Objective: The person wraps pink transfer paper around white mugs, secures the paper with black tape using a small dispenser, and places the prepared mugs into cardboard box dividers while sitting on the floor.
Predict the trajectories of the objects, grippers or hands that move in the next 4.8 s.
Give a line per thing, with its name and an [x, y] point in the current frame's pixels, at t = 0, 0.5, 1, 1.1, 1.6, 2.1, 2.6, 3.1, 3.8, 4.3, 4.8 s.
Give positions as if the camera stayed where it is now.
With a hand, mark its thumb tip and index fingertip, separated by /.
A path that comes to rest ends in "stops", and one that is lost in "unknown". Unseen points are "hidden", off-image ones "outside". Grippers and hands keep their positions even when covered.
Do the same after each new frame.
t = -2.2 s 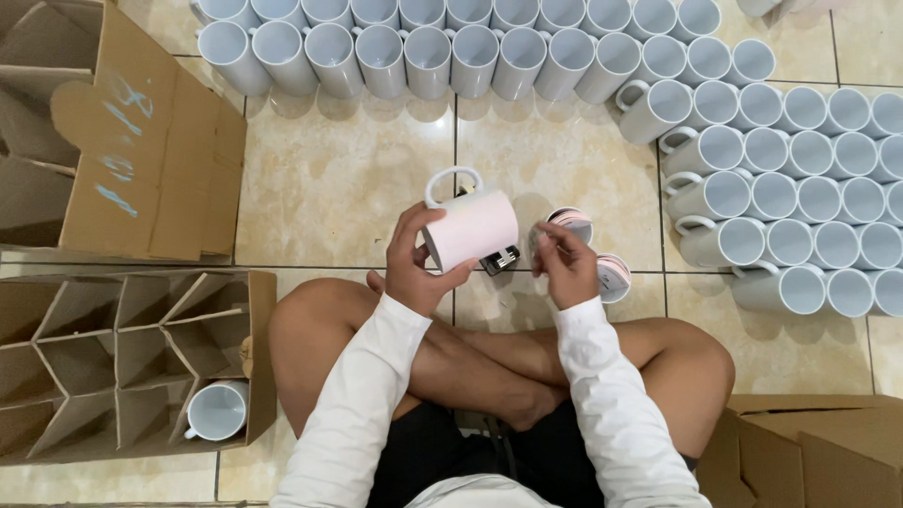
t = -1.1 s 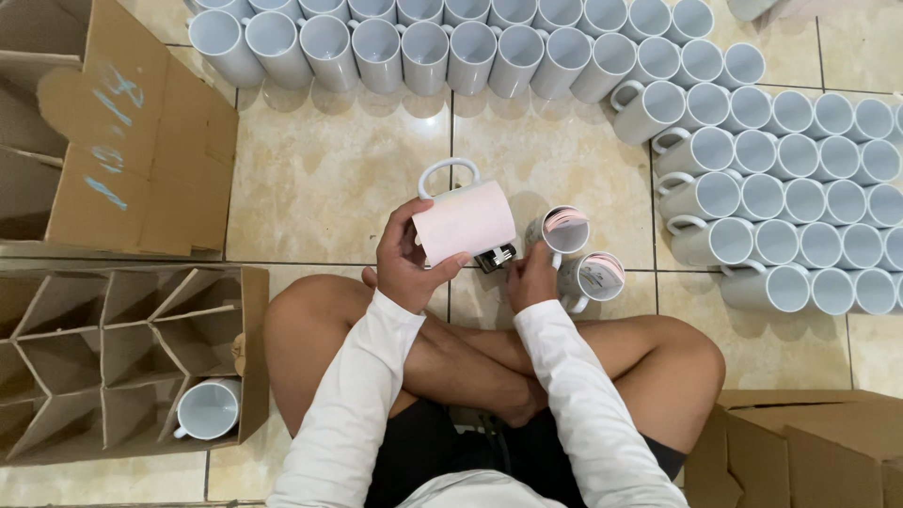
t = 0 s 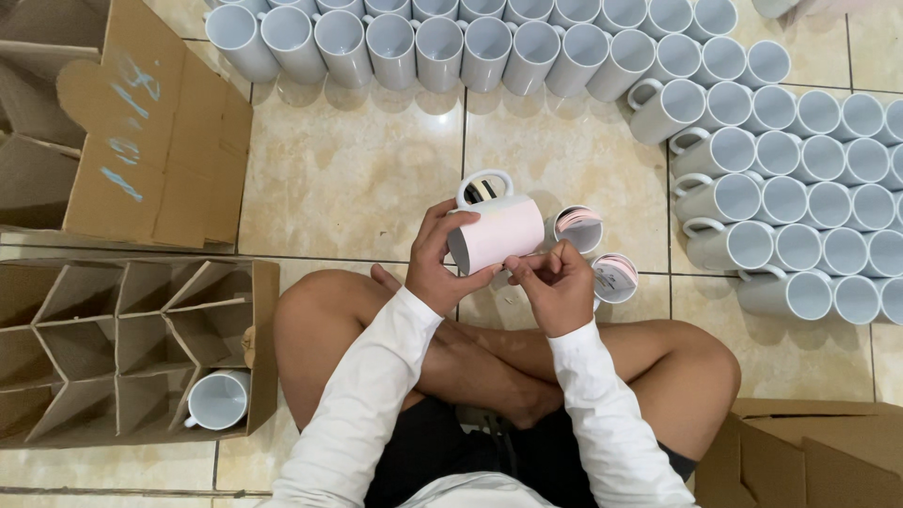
white mug with pink paper wrap: [497, 233] [488, 232] [491, 236] [492, 234] [493, 232] [519, 231] [493, 243] [486, 243] [484, 242] [491, 241] [500, 253]
pink transfer paper sheet: hidden hidden hidden hidden hidden hidden hidden [613, 272] [628, 256] [494, 235] [502, 252]
left hand: [499, 269]/[473, 217] [493, 263]/[464, 212] [492, 263]/[465, 214] [492, 260]/[463, 211] [491, 262]/[462, 209] [505, 263]/[490, 256] [508, 276]/[495, 248] [486, 253]/[480, 242] [484, 251]/[477, 242] [483, 238]/[488, 241] [488, 254]/[495, 247]
right hand: [508, 260]/[548, 273] [519, 261]/[536, 258] [502, 265]/[513, 256] [498, 272]/[512, 253] [502, 266]/[520, 246] [517, 265]/[532, 256] [520, 264]/[527, 253] [618, 276]/[626, 268] [647, 251]/[654, 246] [467, 282]/[480, 255] [517, 278]/[524, 244]

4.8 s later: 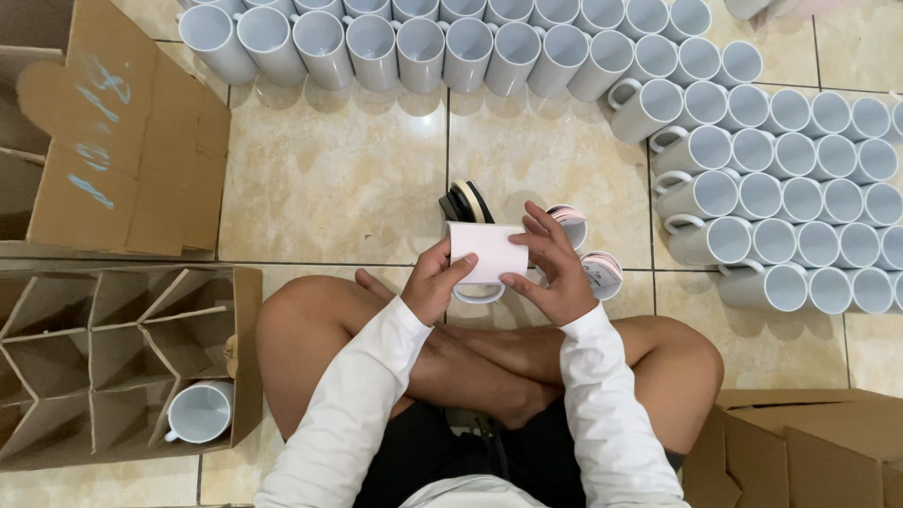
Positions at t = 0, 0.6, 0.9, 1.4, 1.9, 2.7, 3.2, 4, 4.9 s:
left hand: [475, 255]/[482, 247] [476, 251]/[483, 254] [474, 243]/[457, 226] [496, 289]/[475, 209] [494, 293]/[481, 219] [492, 294]/[483, 235] stops
right hand: [505, 278]/[511, 244] [505, 282]/[518, 245] [513, 276]/[532, 240] [516, 281]/[532, 238] [517, 286]/[533, 245] [517, 288]/[531, 247] [514, 290]/[528, 248] [516, 291]/[533, 247] [543, 292]/[534, 229]

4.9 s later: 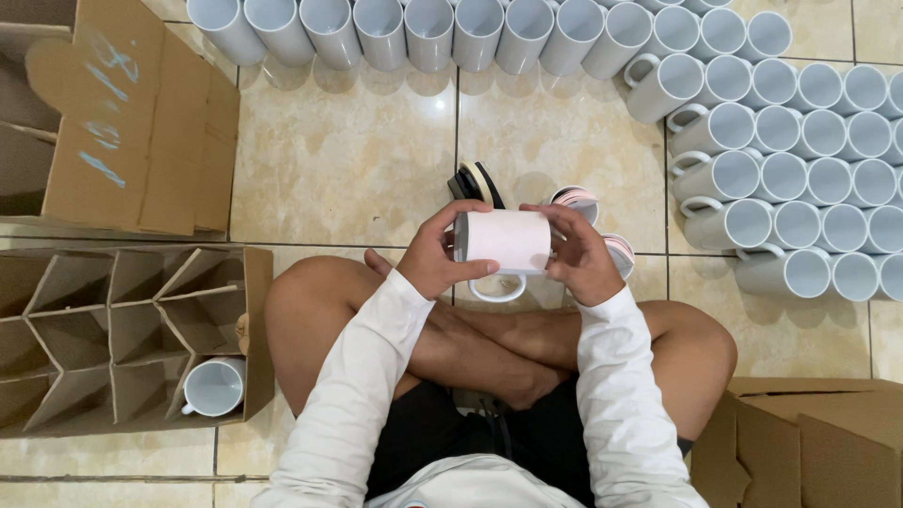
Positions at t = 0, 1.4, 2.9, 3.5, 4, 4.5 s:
white mug with pink paper wrap: [502, 241] [465, 204] [486, 224] [498, 247] [503, 252] [504, 252]
pink transfer paper sheet: [508, 240] [469, 200] [500, 224] [512, 254] stops
left hand: [497, 269]/[487, 209] [470, 232]/[433, 182] [492, 260]/[485, 213] [499, 279]/[509, 239] [496, 287]/[515, 248] [500, 283]/[511, 249]
right hand: [551, 271]/[544, 208] [510, 223]/[512, 226] [570, 222]/[573, 213] [522, 236]/[523, 237] [528, 227]/[540, 213] [527, 232]/[550, 219]

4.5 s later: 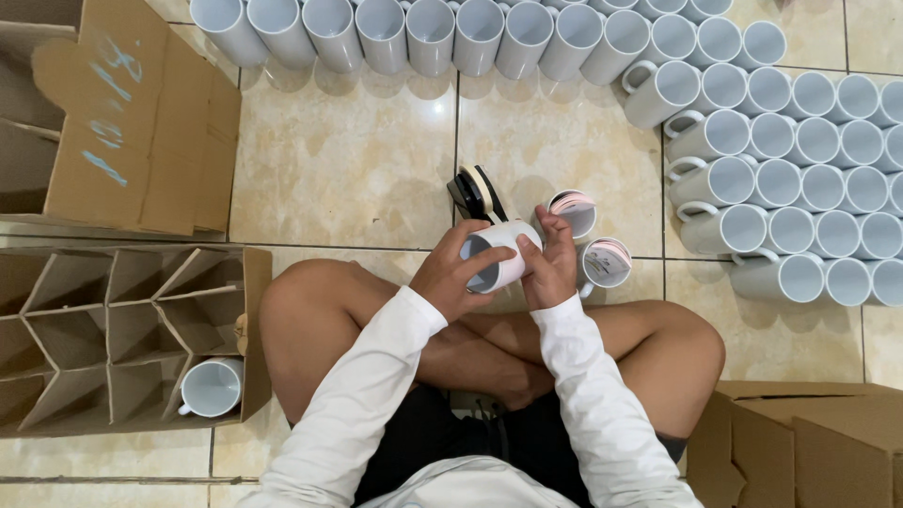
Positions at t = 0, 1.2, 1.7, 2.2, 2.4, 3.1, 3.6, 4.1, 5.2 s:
white mug with pink paper wrap: [501, 257] [455, 211] [446, 206] [449, 206] [458, 210] [478, 221] [477, 224] [469, 224] [155, 439]
pink transfer paper sheet: [514, 264] [464, 208] [456, 201] [456, 202] [466, 205] [488, 219] [487, 222] [479, 221] [221, 445]
left hand: [497, 288]/[507, 254] [470, 241]/[438, 193] [460, 235]/[423, 186] [461, 235]/[424, 189] [470, 236]/[435, 190] [489, 252]/[464, 203] [487, 255]/[460, 205] [475, 252]/[447, 199] [228, 462]/[150, 358]
right hand: [523, 237]/[546, 225] [509, 228]/[511, 226] [516, 250]/[539, 238] [513, 265]/[524, 262] [513, 250]/[543, 269] [495, 244]/[533, 257] [501, 241]/[524, 242] [490, 251]/[539, 211] [236, 408]/[230, 422]

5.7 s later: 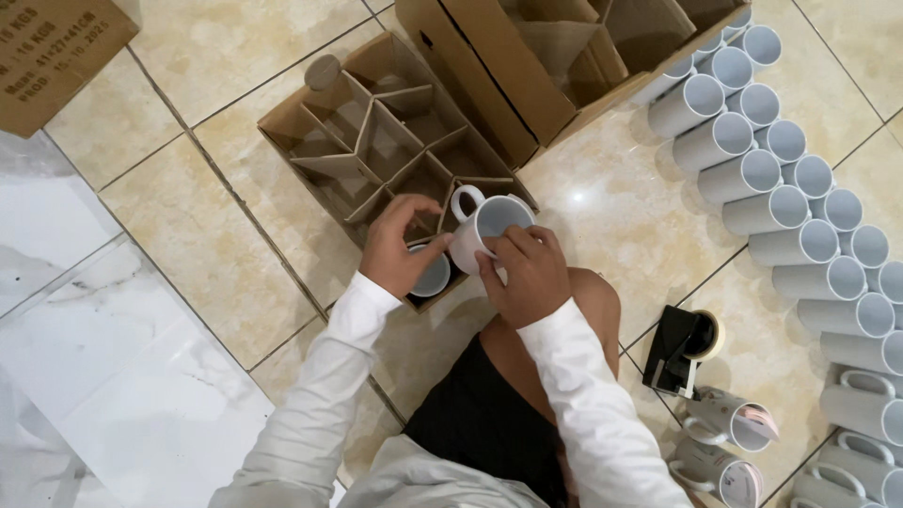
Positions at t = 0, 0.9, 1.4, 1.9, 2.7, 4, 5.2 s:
white mug with pink paper wrap: [491, 233] [477, 219] [474, 213] [467, 233] [468, 240] stops
white ceramic mug: hidden hidden hidden hidden hidden outside [812, 393]
pink transfer paper sheet: [466, 250] [451, 232] [448, 227] hidden hidden hidden hidden
left hand: [450, 234]/[440, 211] [440, 246]/[442, 229] [447, 258]/[439, 227] [447, 259]/[439, 228] [573, 268]/[588, 251] outside [792, 395]/[782, 374]
right hand: [479, 255]/[484, 247] [455, 233]/[463, 227] [451, 229]/[458, 225] [453, 248]/[454, 249] [584, 268]/[579, 260] outside [809, 416]/[759, 389]

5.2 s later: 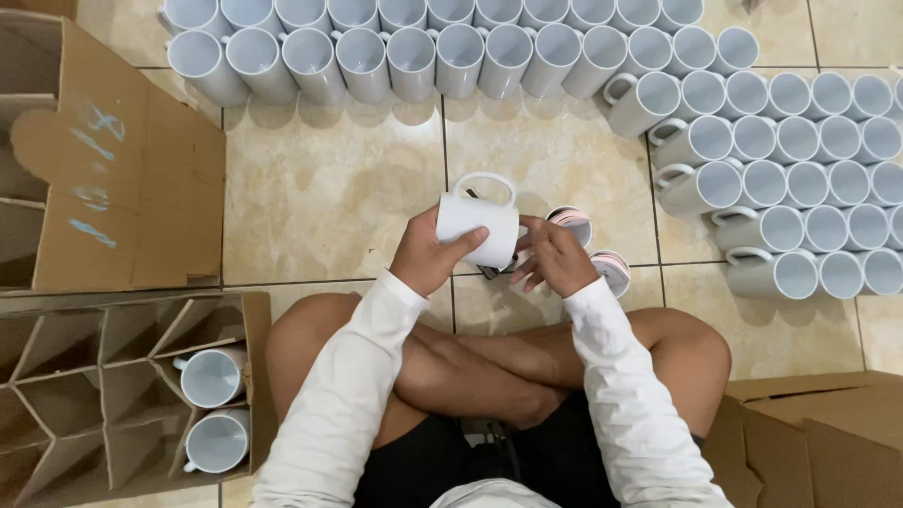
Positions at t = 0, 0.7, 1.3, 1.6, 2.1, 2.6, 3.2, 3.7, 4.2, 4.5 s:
white ceramic mug: [477, 230] [473, 230] [474, 234] [474, 232] [474, 232] [484, 228] [499, 235] [497, 237] [505, 241] [514, 240]
pink transfer paper sheet: hidden hidden [568, 219] [567, 219] [568, 220] [513, 217] [509, 240] [498, 244] [505, 245] [522, 243]
left hand: [489, 231]/[480, 215] [482, 227]/[473, 214] [484, 232]/[474, 219] [479, 225]/[474, 216] [476, 221]/[475, 216] [479, 212]/[485, 210] [486, 231]/[495, 226] [489, 235]/[491, 222] [496, 245]/[499, 232] [499, 259]/[467, 186]
right hand: [533, 217]/[509, 220] [523, 251]/[522, 244] [587, 225]/[593, 218] [581, 229]/[590, 216] [589, 228]/[593, 223] [529, 228]/[533, 232] [510, 242]/[527, 212] [493, 269]/[508, 223] [512, 277]/[528, 234] [527, 276]/[548, 232]

